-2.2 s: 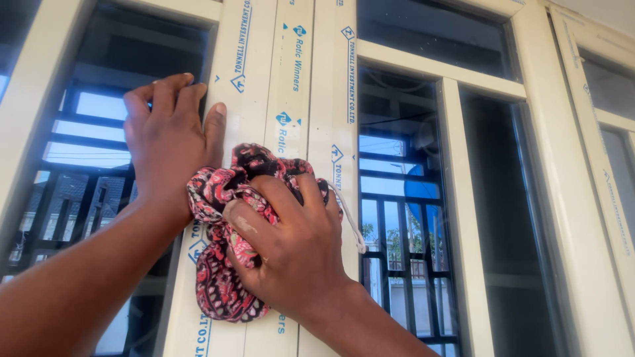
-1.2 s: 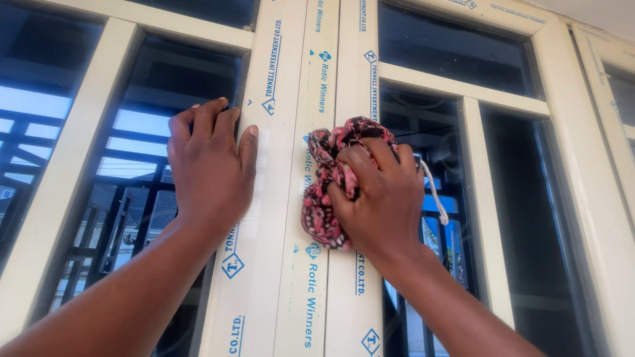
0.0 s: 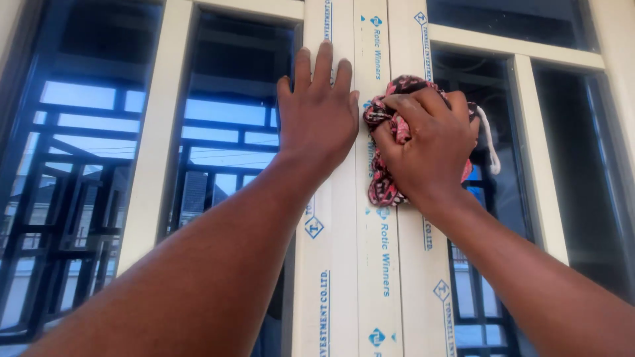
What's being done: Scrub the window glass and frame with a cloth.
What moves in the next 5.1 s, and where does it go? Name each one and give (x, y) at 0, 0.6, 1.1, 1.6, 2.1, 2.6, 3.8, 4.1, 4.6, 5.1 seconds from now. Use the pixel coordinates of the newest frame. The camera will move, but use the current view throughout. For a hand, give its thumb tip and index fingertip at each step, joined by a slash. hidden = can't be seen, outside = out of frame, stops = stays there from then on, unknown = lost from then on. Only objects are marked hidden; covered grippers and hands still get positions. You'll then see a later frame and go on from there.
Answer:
pink and black patterned cloth: (415, 137) (400, 133) (403, 143) (408, 128) (403, 134) (394, 141) (396, 105) (411, 93) (406, 83) (410, 93)
left hand: (354, 95)/(344, 58) (345, 95)/(339, 59) (341, 90)/(333, 57) (338, 87)/(333, 54) (333, 87)/(331, 53) (327, 86)/(324, 49) (324, 95)/(331, 60) (329, 98)/(337, 58) (316, 91)/(326, 60) (319, 90)/(329, 57)
right hand: (379, 128)/(380, 108) (371, 118)/(374, 99) (373, 127)/(376, 111) (381, 115)/(383, 102) (371, 118)/(376, 104) (361, 126)/(365, 110) (368, 84)/(372, 68) (385, 71)/(392, 55) (374, 63)/(384, 42) (371, 79)/(381, 60)

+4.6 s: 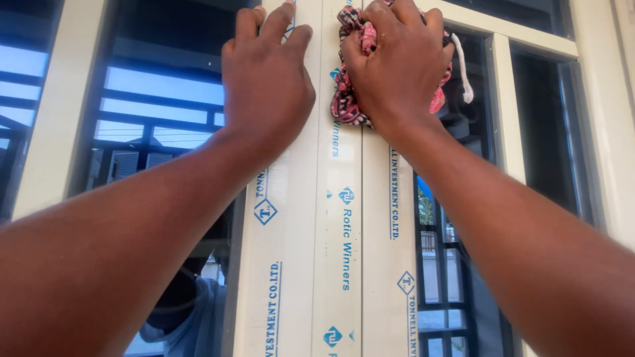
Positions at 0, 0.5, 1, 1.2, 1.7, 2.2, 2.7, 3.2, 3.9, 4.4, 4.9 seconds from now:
pink and black patterned cloth: (385, 61) (388, 71) (395, 98) (425, 103) (525, 138) (511, 160) (499, 132) (488, 119) (479, 126) (458, 135) (424, 84)
left hand: (293, 64)/(304, 30) (296, 63)/(307, 27) (339, 77)/(342, 35) (399, 75)/(405, 39) (466, 112)/(454, 93) (459, 121)/(456, 99) (449, 109)/(445, 88) (462, 102)/(451, 79) (449, 84)/(422, 21) (409, 120)/(417, 88) (351, 83)/(353, 48)
right hand: (353, 38)/(365, 16) (350, 54)/(361, 34) (368, 70)/(378, 49) (414, 81)/(428, 63) (497, 122)/(512, 110) (488, 145)/(501, 131) (476, 117)/(493, 101) (467, 106)/(478, 85) (463, 112)/(478, 98) (425, 118)/(440, 91) (382, 63)/(397, 33)

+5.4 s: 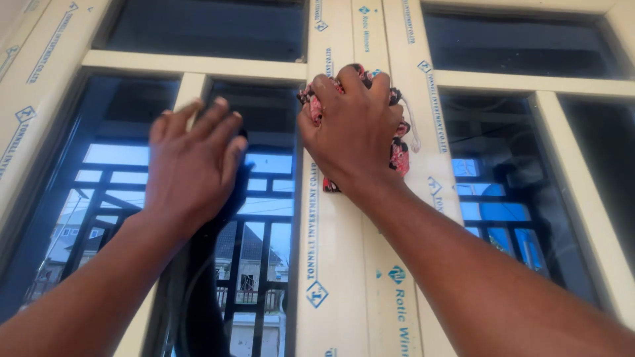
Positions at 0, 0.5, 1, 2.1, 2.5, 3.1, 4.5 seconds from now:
pink and black patterned cloth: (355, 127) (278, 146) (245, 145) (173, 110) (169, 117) (191, 96) (113, 132)
left hand: (240, 144)/(234, 117) (216, 151)/(212, 116) (150, 152)/(154, 122) (101, 152)/(104, 124) (99, 156)/(108, 122) (70, 137)/(68, 100) (34, 115)/(30, 73)
right hand: (307, 116)/(321, 87) (214, 154)/(226, 129) (174, 122)/(202, 107) (125, 102)/(132, 72) (121, 106)/(133, 78) (139, 91)/(154, 65) (63, 133)/(58, 99)

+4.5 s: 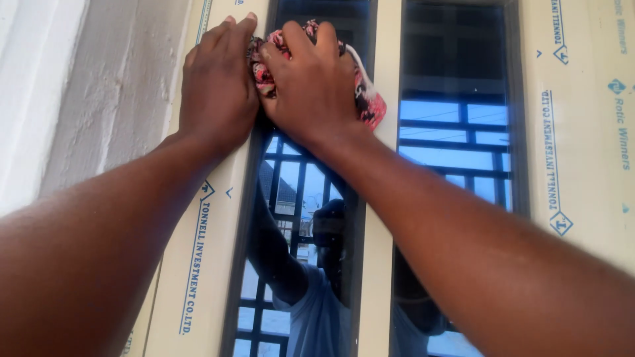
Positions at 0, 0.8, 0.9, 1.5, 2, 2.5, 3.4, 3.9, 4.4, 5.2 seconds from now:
pink and black patterned cloth: (313, 79) (391, 52) (406, 49) (386, 93) (367, 139) (370, 124) (328, 142) (301, 212) (316, 171) (307, 181)
left hand: (249, 61)/(251, 17) (249, 73)/(254, 29) (251, 76)/(250, 30) (258, 95)/(264, 65) (262, 93)/(271, 67) (261, 98)/(271, 73) (267, 102)/(271, 83) stops
right hand: (269, 80)/(272, 45) (333, 49)/(326, 14) (346, 48)/(344, 12) (348, 95)/(350, 63) (336, 174)/(329, 132) (329, 140)/(329, 95) (292, 181)/(276, 142) (256, 226)/(251, 211) (278, 194)/(267, 158) (293, 213)/(268, 196)

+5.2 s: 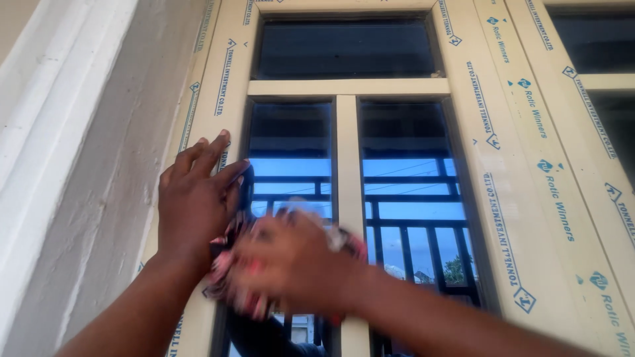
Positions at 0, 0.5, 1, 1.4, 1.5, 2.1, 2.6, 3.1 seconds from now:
pink and black patterned cloth: (280, 260) (301, 238) (292, 219) (295, 203) (298, 209) (300, 211) (295, 214) (321, 189)
right hand: (268, 294)/(241, 281) (275, 268)/(253, 234) (254, 243)/(238, 206) (245, 222)/(239, 186) (249, 220)/(242, 189) (255, 218)/(260, 197) (251, 211)/(253, 185) (268, 197)/(268, 167)

